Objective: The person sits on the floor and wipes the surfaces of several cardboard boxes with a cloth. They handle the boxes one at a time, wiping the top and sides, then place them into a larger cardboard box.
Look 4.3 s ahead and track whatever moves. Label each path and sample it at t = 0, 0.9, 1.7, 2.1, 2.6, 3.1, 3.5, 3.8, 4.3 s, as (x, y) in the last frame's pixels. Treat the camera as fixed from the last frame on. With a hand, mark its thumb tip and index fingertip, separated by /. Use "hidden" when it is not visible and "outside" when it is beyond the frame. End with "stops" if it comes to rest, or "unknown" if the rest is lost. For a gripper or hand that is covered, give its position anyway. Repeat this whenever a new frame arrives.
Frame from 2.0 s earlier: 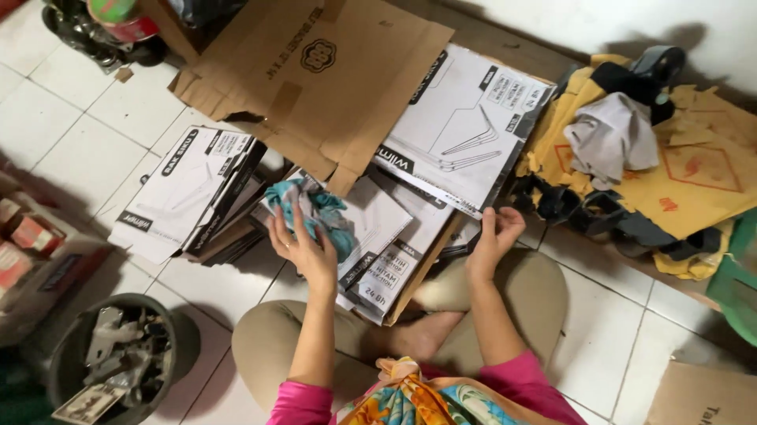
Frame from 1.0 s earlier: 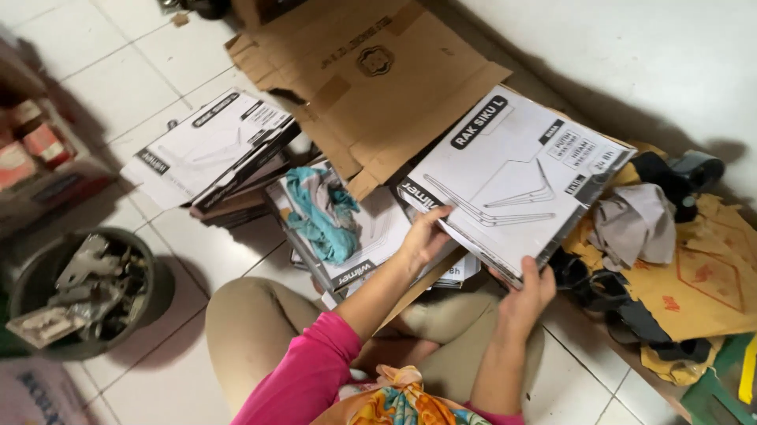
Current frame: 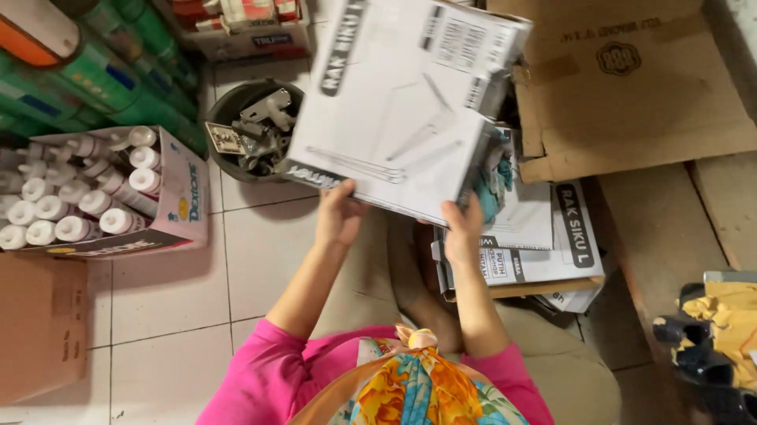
teal and grey cloth: (497, 175) (497, 175) (497, 175) (489, 153) (691, 201) outside outside (713, 171) (711, 225)
large white Wilmer bracket box: (405, 106) (239, 121) (333, 109) stops
left hand: (353, 175)/(341, 167) (256, 178)/(250, 183) (457, 176)/(458, 166) (488, 190)/(490, 162) (546, 218)/(556, 189) (529, 177)/(534, 169) (589, 167)/(597, 166) (684, 185)/(741, 172) (604, 212)/(655, 197)
right hand: (439, 197)/(453, 180) (312, 155)/(318, 156) (567, 210)/(575, 207) (491, 198)/(511, 165) (683, 227)/(732, 230) outside outside (710, 194)/(724, 170) (710, 237)/(729, 228)

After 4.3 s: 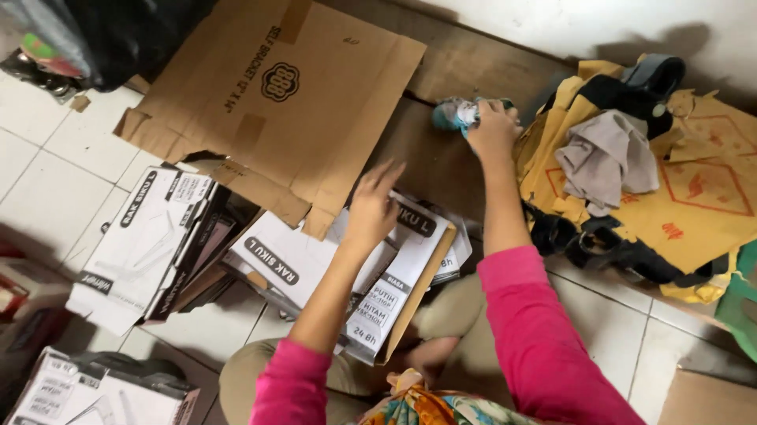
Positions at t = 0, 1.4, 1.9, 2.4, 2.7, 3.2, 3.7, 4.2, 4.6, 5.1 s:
teal and grey cloth: (468, 114) (387, 206) (460, 90) (430, 47) (517, 62) (410, 119) (405, 167) (482, 137) (451, 175) (443, 237)
left hand: (389, 203)/(401, 165) (322, 285)/(328, 267) (301, 268)/(304, 251) (294, 248)/(296, 232) (282, 256)/(283, 241) (304, 281)/(303, 265) (306, 299)/(306, 282) (292, 310)/(295, 294) (311, 302)/(311, 285) (303, 317)/(302, 300)
right hand: (475, 126)/(477, 107) (386, 199)/(377, 187) (447, 101)/(451, 74) (437, 33)/(412, 30) (536, 44)/(540, 46) (405, 129)/(403, 129) (422, 164)/(414, 177) (507, 116)/(490, 110) (431, 192)/(438, 177) (432, 265)/(424, 250)

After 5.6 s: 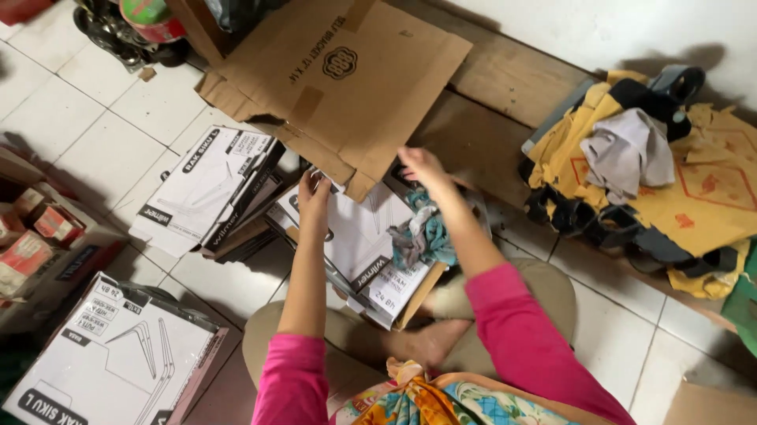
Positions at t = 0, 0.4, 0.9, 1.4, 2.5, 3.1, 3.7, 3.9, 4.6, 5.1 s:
brown 888 cardboard box: (335, 78) (335, 79) (340, 77) (399, 103) (462, 79) stops
left hand: (328, 179)/(305, 175) (315, 138)/(305, 147) (300, 127)/(311, 132) (367, 153)/(357, 154) (434, 134)/(419, 143) (473, 213)/(474, 205) (544, 225)/(542, 180) (533, 213)/(538, 177) (541, 206)/(545, 183) (392, 137)/(383, 146)
right hand: (399, 147)/(403, 152) (369, 125)/(384, 136) (376, 130)/(396, 131) (441, 164)/(459, 162) (493, 182)/(498, 187) (538, 233)/(536, 230) (620, 243)/(703, 243) (626, 242)/(697, 241) (648, 250)/(671, 242) (483, 158)/(485, 159)

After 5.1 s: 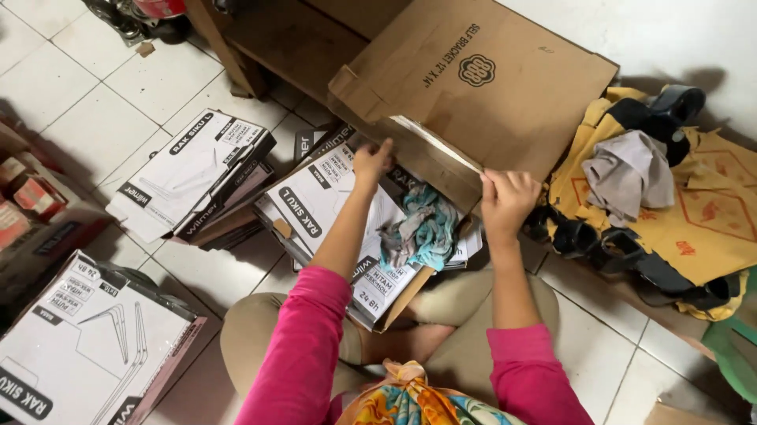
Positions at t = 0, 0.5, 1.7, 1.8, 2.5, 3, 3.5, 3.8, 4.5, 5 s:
teal and grey cloth: (420, 229) (420, 229) (356, 218) (362, 215) (382, 197) (369, 129) (387, 144) (399, 153) (453, 175) (405, 158)
brown 888 cardboard box: (468, 92) (464, 99) (464, 109) (464, 109) (471, 96) (469, 93) stops
left hand: (390, 140)/(381, 148) (398, 159)/(395, 164) (374, 247)/(352, 188) (356, 229)/(352, 206) (341, 115)/(348, 98) (360, 83)/(355, 83) (340, 105)/(347, 73) (336, 105)/(355, 81) (330, 115)/(350, 84) (331, 102)/(348, 77)
right hand: (481, 172)/(483, 174) (467, 200)/(480, 186) (373, 216)/(376, 207) (367, 220)/(373, 197) (387, 203)/(379, 187) (364, 147)/(356, 132) (348, 119)/(347, 125) (391, 150)/(386, 146) (446, 183)/(437, 167) (371, 142)/(364, 135)

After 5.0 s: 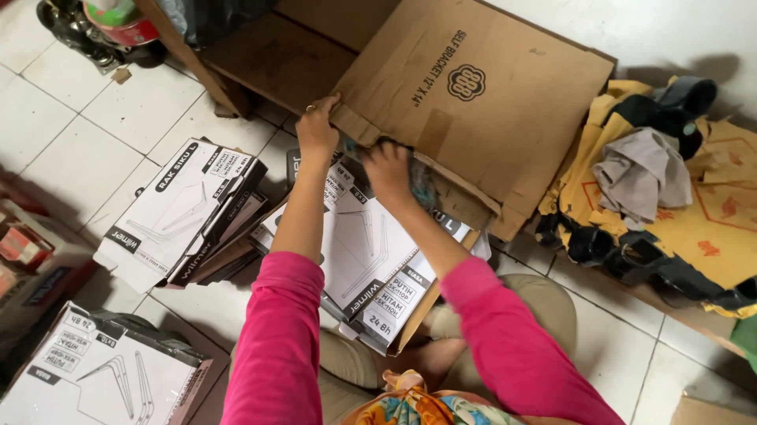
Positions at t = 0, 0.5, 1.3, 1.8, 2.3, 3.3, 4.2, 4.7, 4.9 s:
teal and grey cloth: (405, 172) (449, 214) (392, 245) (392, 245) (392, 245) (392, 245) (393, 244) (353, 247) (363, 184)
left hand: (323, 123)/(338, 96) (318, 141)/(332, 97) (386, 167)/(360, 159) (392, 158)/(355, 140) (386, 166)/(350, 140) (404, 224)/(385, 202) (298, 243)/(299, 224) (304, 276)/(278, 262) (310, 278)/(283, 263)
right hand: (368, 161)/(361, 155) (450, 235)/(442, 223) (502, 225)/(482, 231) (484, 218)/(479, 219) (494, 214)/(488, 214) (428, 254)/(441, 227) (351, 285)/(330, 270) (318, 272)/(299, 263) (338, 190)/(330, 174)

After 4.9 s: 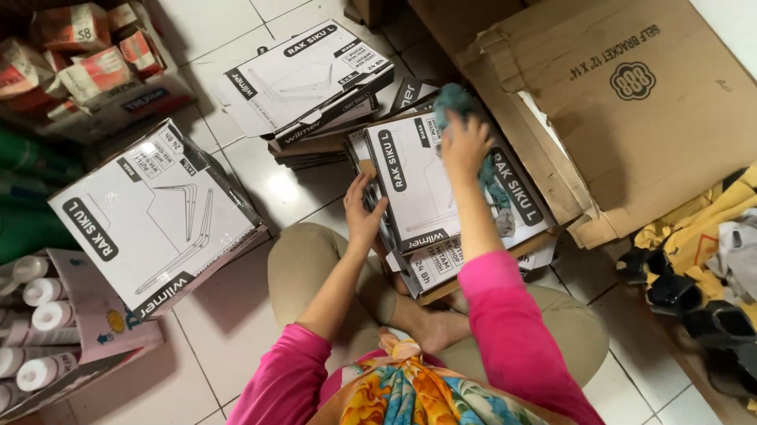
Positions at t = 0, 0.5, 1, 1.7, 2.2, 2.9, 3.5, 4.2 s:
teal and grey cloth: (468, 139) (496, 179) (509, 206) (508, 215) (508, 215) (508, 215) (500, 194) (475, 134)
small white Wilmer bracket box: (423, 181) (423, 181) (428, 176) (430, 176) (409, 205) (145, 216) stops
left hand: (387, 200)/(368, 174) (382, 192)/(365, 178) (395, 198)/(372, 190) (414, 206)/(380, 186) (371, 241)/(345, 208) (147, 248)/(117, 263) (159, 253)/(105, 262) (376, 196)/(357, 176)
right hand: (447, 133)/(449, 113) (489, 208)/(489, 184) (470, 196)/(488, 179) (491, 194)/(497, 180) (463, 243)/(478, 220) (294, 233)/(292, 210) (485, 220)/(490, 194) (456, 134)/(468, 110)

